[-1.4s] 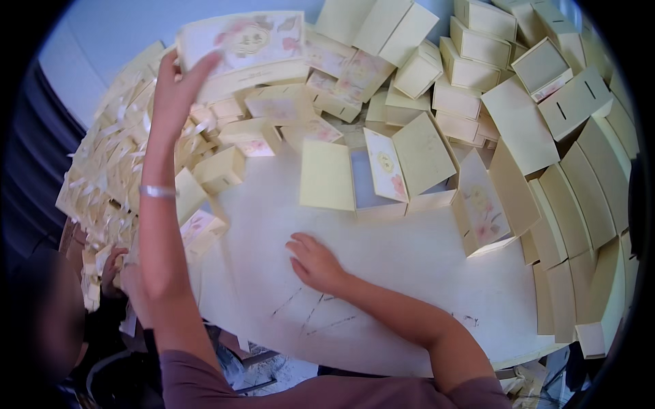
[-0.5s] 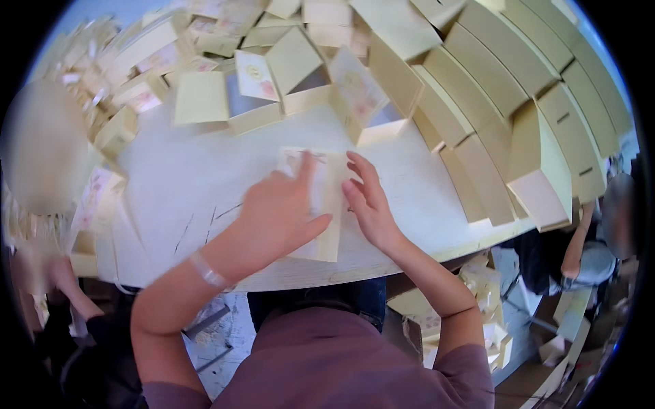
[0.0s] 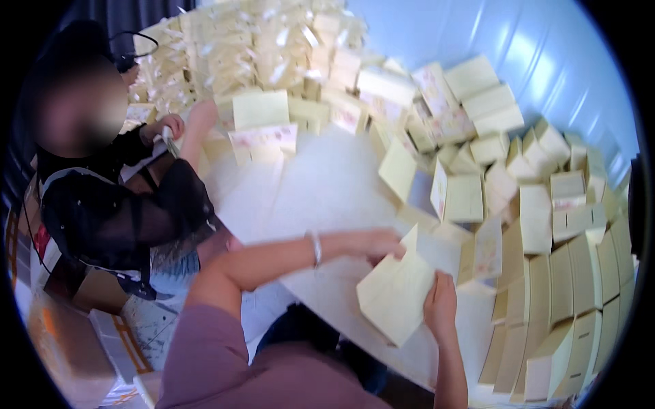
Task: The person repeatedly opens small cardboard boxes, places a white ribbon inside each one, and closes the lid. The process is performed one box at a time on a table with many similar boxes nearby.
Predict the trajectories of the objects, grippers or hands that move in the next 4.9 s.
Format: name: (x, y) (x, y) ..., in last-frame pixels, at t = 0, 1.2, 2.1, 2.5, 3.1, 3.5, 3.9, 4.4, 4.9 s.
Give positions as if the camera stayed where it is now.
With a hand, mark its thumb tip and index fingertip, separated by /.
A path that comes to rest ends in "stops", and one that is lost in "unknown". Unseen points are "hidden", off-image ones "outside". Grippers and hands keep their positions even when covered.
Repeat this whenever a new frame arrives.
cream floral gift box: (397, 291) (396, 306) (404, 309) stops
white satin ribbon: hidden (378, 304) (479, 295) (528, 285) (510, 294) (458, 284) (414, 273) (461, 289) (458, 289)
left hand: (402, 258)/(405, 260) (372, 258)/(377, 241) (433, 263)/(420, 284) (451, 303)/(459, 298) (447, 281)/(438, 286) (444, 290)/(444, 280) (390, 242)/(388, 219) (367, 269)/(375, 256) (369, 270)/(378, 258)
right hand: (434, 285)/(437, 274) (392, 302)/(392, 292) (553, 298)/(549, 286) (543, 266)/(542, 247) (578, 293)/(582, 276) (455, 288)/(453, 269) (423, 265)/(419, 262) (411, 295)/(408, 295) (395, 295)/(394, 297)

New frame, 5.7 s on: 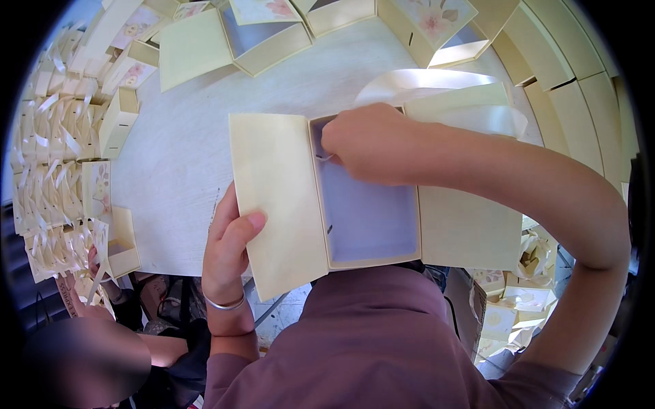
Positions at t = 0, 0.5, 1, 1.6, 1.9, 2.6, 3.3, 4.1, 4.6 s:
cream floral gift box: (366, 189) (369, 187) (368, 186) (368, 182) (366, 185) (374, 182) (374, 182) (376, 176) (378, 170)
white satin ribbon: (430, 80) (432, 80) (432, 81) (421, 78) (420, 78) (452, 97) hidden (376, 111) (376, 102)
left hand: (255, 217)/(268, 170) (255, 178)/(282, 169) (315, 186)/(312, 166) (316, 190)/(310, 170) (314, 181)/(310, 162) (236, 175)/(237, 176) (187, 187)/(190, 177) (316, 233)/(317, 211) (313, 218)/(314, 201)
right hand: (344, 156)/(356, 158) (341, 157)/(349, 162) (336, 152)/(340, 154) (341, 139)/(336, 139) (339, 146)/(335, 146) (386, 136)/(375, 128) unknown

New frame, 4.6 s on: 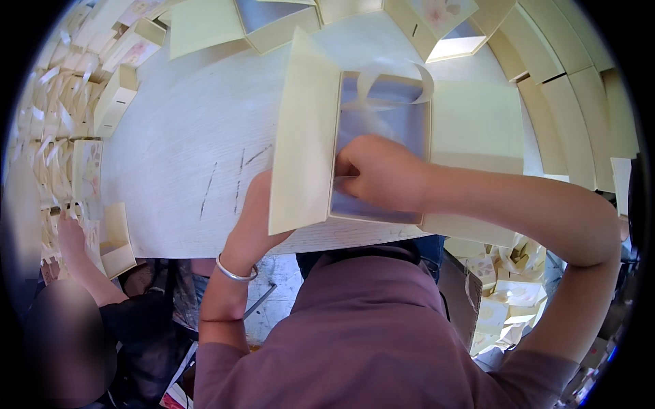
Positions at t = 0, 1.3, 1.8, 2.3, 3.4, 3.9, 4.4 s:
cream floral gift box: (381, 148) (70, 183) hidden hidden (108, 171) stops
white satin ribbon: (389, 74) (147, 245) stops
cream floral gift box: hidden hidden hidden hidden (330, 192) (310, 138) (334, 149)
left hand: (314, 195)/(316, 177) (56, 207)/(34, 203) (141, 0)/outside (101, 157)/(40, 142) (289, 216)/(276, 135) (269, 115)/(279, 108) (269, 155)/(287, 133)
right hand: (344, 190)/(344, 182) (202, 136)/(186, 119) (182, 149)/(175, 138) (203, 78)/(204, 80) (291, 85)/(294, 57) (324, 64)/(332, 45) (330, 52)/(330, 44)

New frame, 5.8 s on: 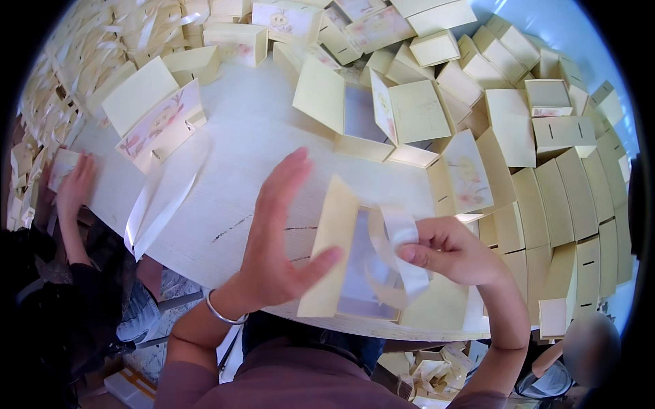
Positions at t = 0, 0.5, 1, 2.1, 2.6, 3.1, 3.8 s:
white satin ribbon: (401, 251) (518, 330) hidden (385, 314) (367, 308) (381, 291) (373, 245)
left hand: (334, 240)/(319, 168) (404, 397)/(437, 385) (305, 374)/(339, 360) (310, 244)/(313, 224) (325, 238)/(330, 221) (337, 242)/(342, 227) (331, 213)/(326, 206)
right hand: (397, 258)/(397, 266) (594, 252)/(586, 243) unknown

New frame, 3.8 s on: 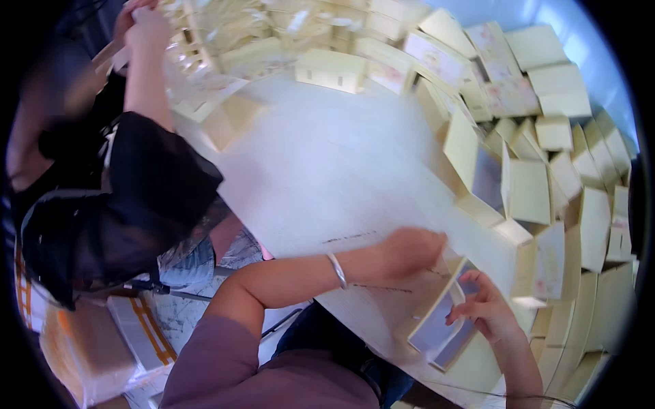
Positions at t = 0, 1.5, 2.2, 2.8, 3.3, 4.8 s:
cream floral gift box: (450, 317) (450, 317) (424, 284) (419, 281) (419, 280) (426, 276)
white satin ribbon: (455, 297) (438, 361) (408, 273) (397, 273) (392, 270) (404, 305)
left hand: (432, 257)/(430, 248) (373, 272)/(373, 256) (373, 304)/(380, 285) (380, 306)/(388, 288) (380, 311)/(389, 294) (353, 257)/(353, 262)
right hand: (464, 307)/(465, 277) (471, 317)/(474, 308) (413, 314)/(419, 316) (407, 315)/(409, 319) (406, 314)/(404, 314) (437, 352)/(461, 302)

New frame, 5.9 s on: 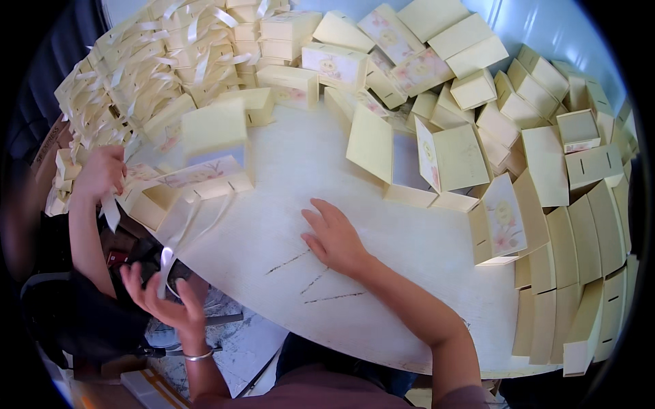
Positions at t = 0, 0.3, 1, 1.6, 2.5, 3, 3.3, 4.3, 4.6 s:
cream floral gift box: (334, 65) (334, 65) (354, 47) (360, 287) (357, 276) (392, 302) (403, 309) (420, 331) (420, 331)
white satin ribbon: hidden hidden hidden hidden hidden (391, 302) (391, 302) (469, 307) (472, 293)
left hand: (179, 276)/(159, 267) (346, 97)/(371, 63) (337, 54)/(335, 26) (360, 244)/(349, 216) (344, 253)/(344, 222) (337, 276)/(341, 264) (349, 283)/(354, 268) (451, 302)/(449, 294) (430, 291)/(425, 287)
right hand: (305, 238)/(305, 215) (311, 237)/(311, 223) (301, 238)/(303, 231) (440, 247)/(438, 237) (398, 237)/(396, 226) (429, 230)/(430, 226) (473, 287)/(469, 272) (489, 310)/(476, 291) (514, 293)/(504, 276)

